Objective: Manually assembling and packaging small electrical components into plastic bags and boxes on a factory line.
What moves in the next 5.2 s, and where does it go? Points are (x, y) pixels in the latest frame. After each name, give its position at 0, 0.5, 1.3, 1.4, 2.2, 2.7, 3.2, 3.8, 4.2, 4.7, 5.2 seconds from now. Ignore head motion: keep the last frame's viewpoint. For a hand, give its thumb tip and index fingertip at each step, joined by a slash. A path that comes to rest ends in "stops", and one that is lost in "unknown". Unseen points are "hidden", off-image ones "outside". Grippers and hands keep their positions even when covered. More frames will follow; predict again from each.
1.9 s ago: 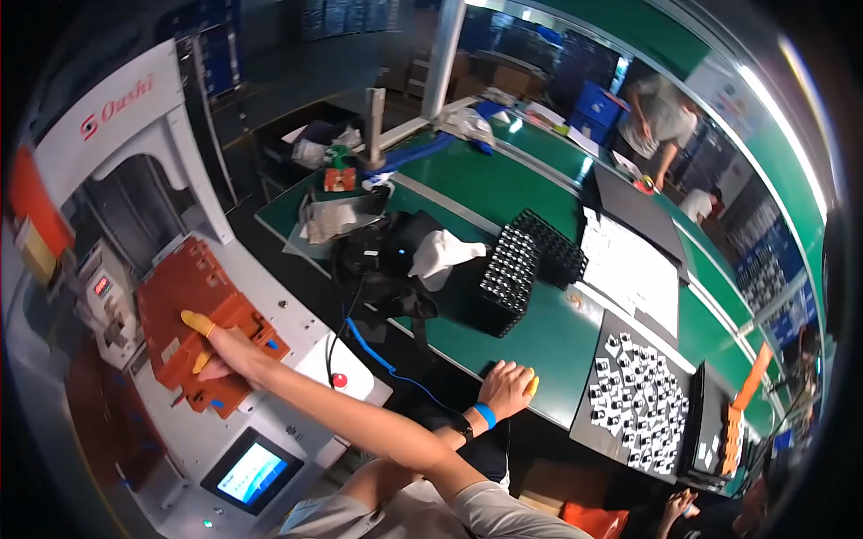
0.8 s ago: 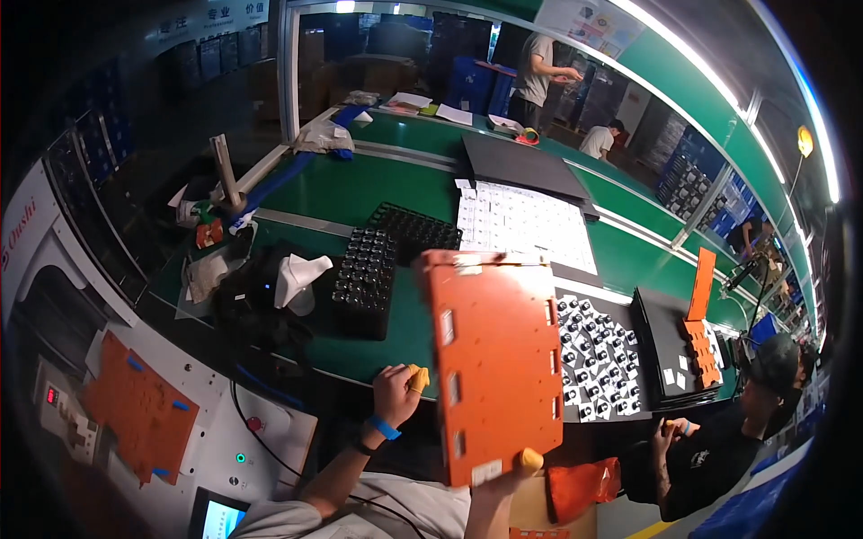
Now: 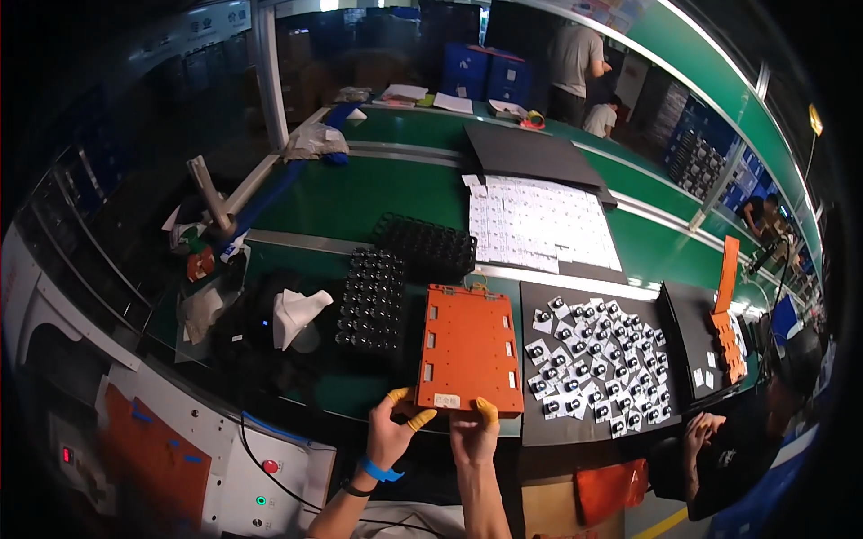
orange hinged fixture: (471, 349) (470, 350) (465, 360) (468, 364) (470, 365) (476, 320) (470, 317) stops
white circuit board with lens: hidden hidden hidden hidden hidden (502, 339) (502, 339) (499, 338) (578, 293) (573, 296) (570, 297)
left hand: (433, 411)/(417, 392) (429, 417)/(411, 397) (426, 430)/(409, 407) (427, 435)/(411, 412) stops
right hand: (480, 402)/(478, 386) (476, 439)/(452, 448) (473, 425)/(472, 392) (474, 429)/(475, 398) (487, 408)/(487, 376) (516, 266)/(517, 269) (505, 262)/(511, 271) (512, 336)/(518, 346) (579, 288)/(586, 297) (583, 296)/(583, 297) (577, 290)/(581, 291)

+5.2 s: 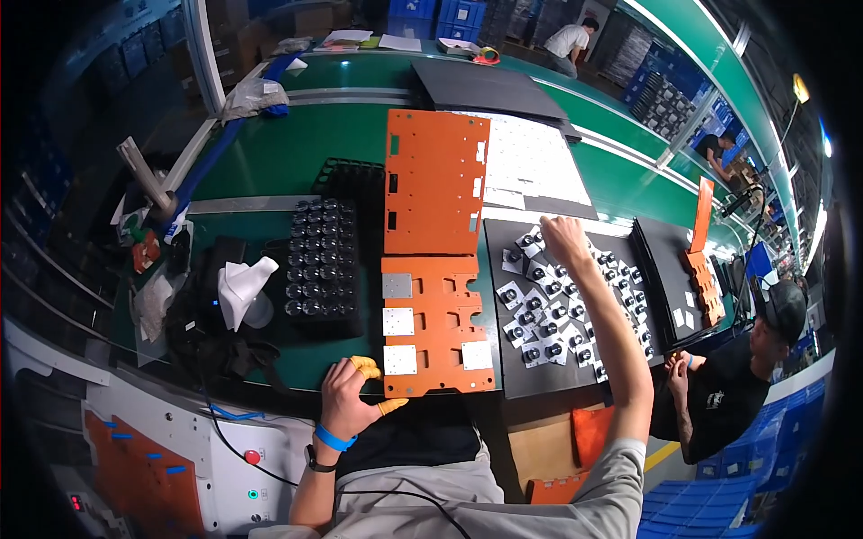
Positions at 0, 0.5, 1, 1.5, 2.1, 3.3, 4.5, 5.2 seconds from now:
white circuit board with lens: (476, 354) (476, 354) (476, 354) (490, 347) (539, 277) hidden hidden hidden
white circuit board with lens: (399, 358) (399, 358) (399, 358) (399, 358) (399, 360) (594, 312) (585, 320) hidden
left hand: (402, 397)/(375, 378) (404, 397)/(374, 379) (406, 385)/(377, 374) (402, 363)/(381, 361) (393, 366)/(377, 370) (399, 366)/(383, 347) (418, 351)/(394, 318) (417, 358)/(401, 322)
right hand: (545, 225)/(549, 226) (528, 238)/(526, 234) (472, 281)/(496, 289) (498, 341)/(504, 351) (538, 284)/(541, 290) (605, 314)/(607, 311) (579, 315)/(587, 309) (458, 337)/(459, 315)

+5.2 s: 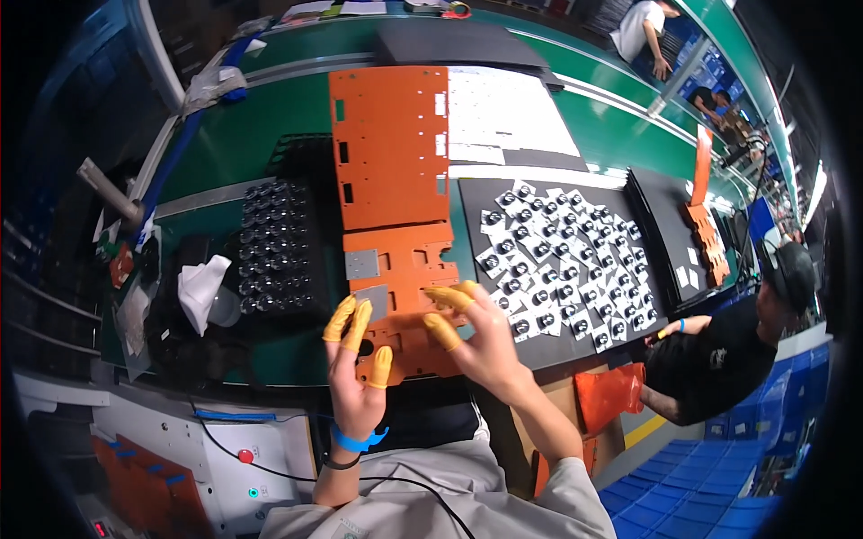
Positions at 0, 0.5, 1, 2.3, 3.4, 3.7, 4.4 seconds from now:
white circuit board with lens: (371, 302) (495, 303) (597, 268) hidden hidden hidden hidden
white circuit board with lens: (361, 264) (361, 264) (361, 264) (356, 263) (378, 307) (377, 315) (574, 278)
left hand: (387, 346)/(366, 307) (413, 377)/(408, 325) (365, 334)/(384, 304) (352, 379)/(340, 321) (374, 355)/(364, 305) (346, 353)/(363, 320) (450, 375)/(463, 342)
right hand: (434, 317)/(433, 292) (509, 314)/(511, 310) (603, 275)/(604, 274) (356, 272)/(370, 261) (395, 332)/(395, 316) (397, 344)/(397, 327) (580, 292)/(584, 283)

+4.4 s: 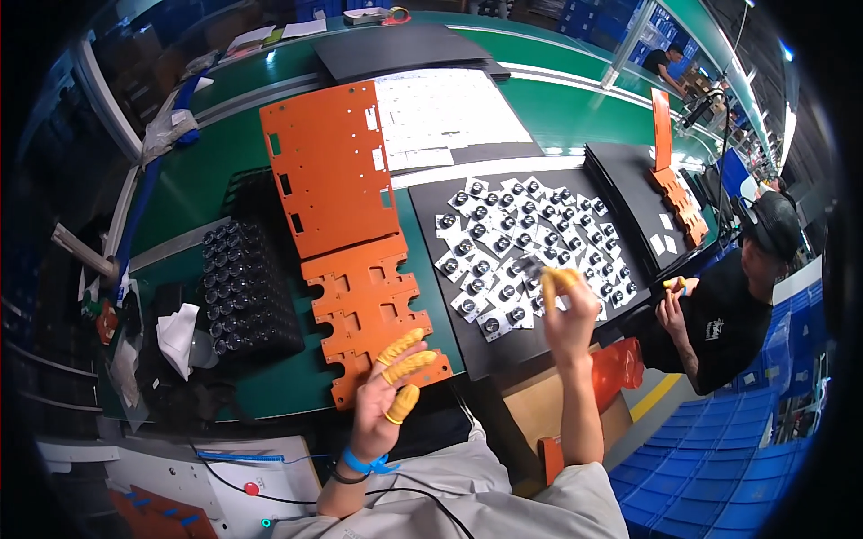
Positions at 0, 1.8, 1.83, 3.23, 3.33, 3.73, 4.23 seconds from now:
white circuit board with lens: (534, 269) (558, 246) (557, 247) (542, 249) hidden hidden hidden
left hand: (416, 388)/(426, 353) (365, 371)/(373, 339) (364, 372)/(372, 339) unknown
right hand: (545, 281)/(547, 272) (568, 247)/(572, 248) (568, 248)/(572, 250) (528, 250)/(534, 239) (519, 253)/(526, 238) (522, 251)/(530, 241) (472, 165)/(479, 156)

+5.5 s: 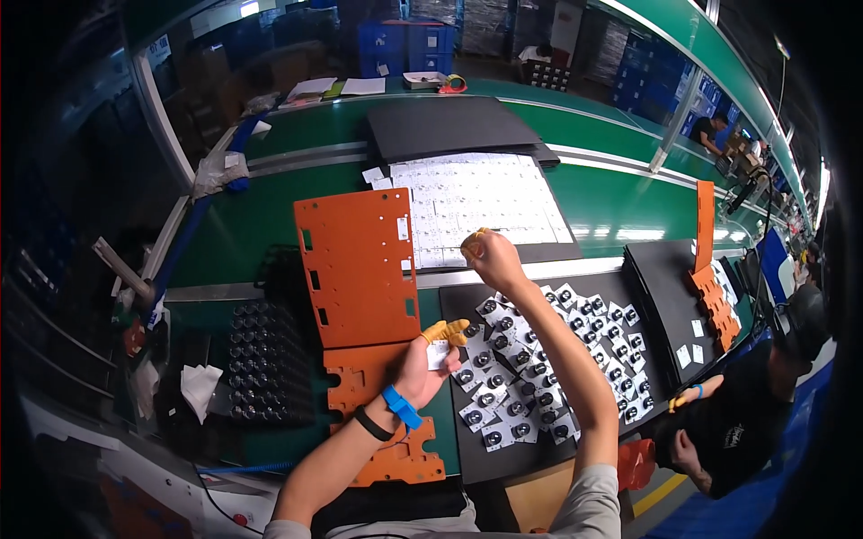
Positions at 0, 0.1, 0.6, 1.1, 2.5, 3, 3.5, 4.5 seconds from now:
left hand: (438, 324)/(463, 324) (437, 325)/(462, 326) (437, 327)/(464, 330) (419, 312)/(461, 320) (447, 329)/(468, 340) (442, 327)/(467, 340) (419, 318)/(464, 331) (443, 330)/(452, 348)
right hand: (462, 253)/(467, 250) (458, 250)/(460, 245) (458, 252)/(461, 251) (441, 305)/(440, 296) (426, 254)/(426, 251) (412, 254)/(411, 247) (442, 267)/(434, 265) (384, 254)/(384, 250)

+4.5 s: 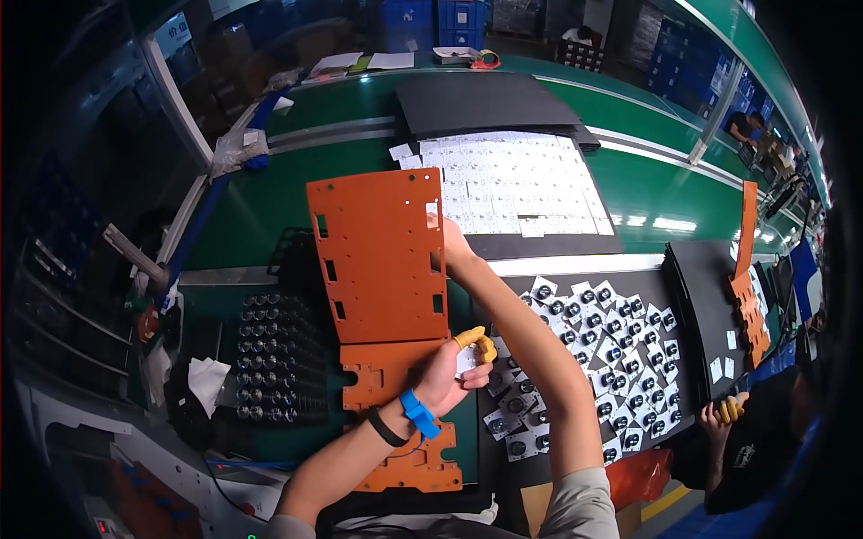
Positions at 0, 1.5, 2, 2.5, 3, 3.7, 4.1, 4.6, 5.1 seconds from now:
stack of white circuit boards: (468, 358) (467, 358) (462, 353) (474, 341) (477, 334) (371, 420) (394, 430) (363, 430) (352, 455)
small round black lens: hidden hidden hidden hidden hidden hidden (289, 366) (310, 402) (383, 443)
left hand: (475, 330)/(483, 350) (457, 317)/(478, 346) (460, 318)/(483, 342) (467, 313)/(491, 325) (462, 302)/(493, 314) (348, 393)/(369, 400) (367, 406)/(386, 408) (378, 437)/(375, 427) (329, 443)/(367, 414)
right hand: (414, 238)/(414, 234) (438, 254)/(429, 233) (406, 246)/(402, 233) (428, 242)/(422, 225) (496, 283)/(496, 277) (314, 391)/(312, 377) (288, 377)/(303, 362) (316, 418)/(324, 398) (390, 458)/(385, 437)

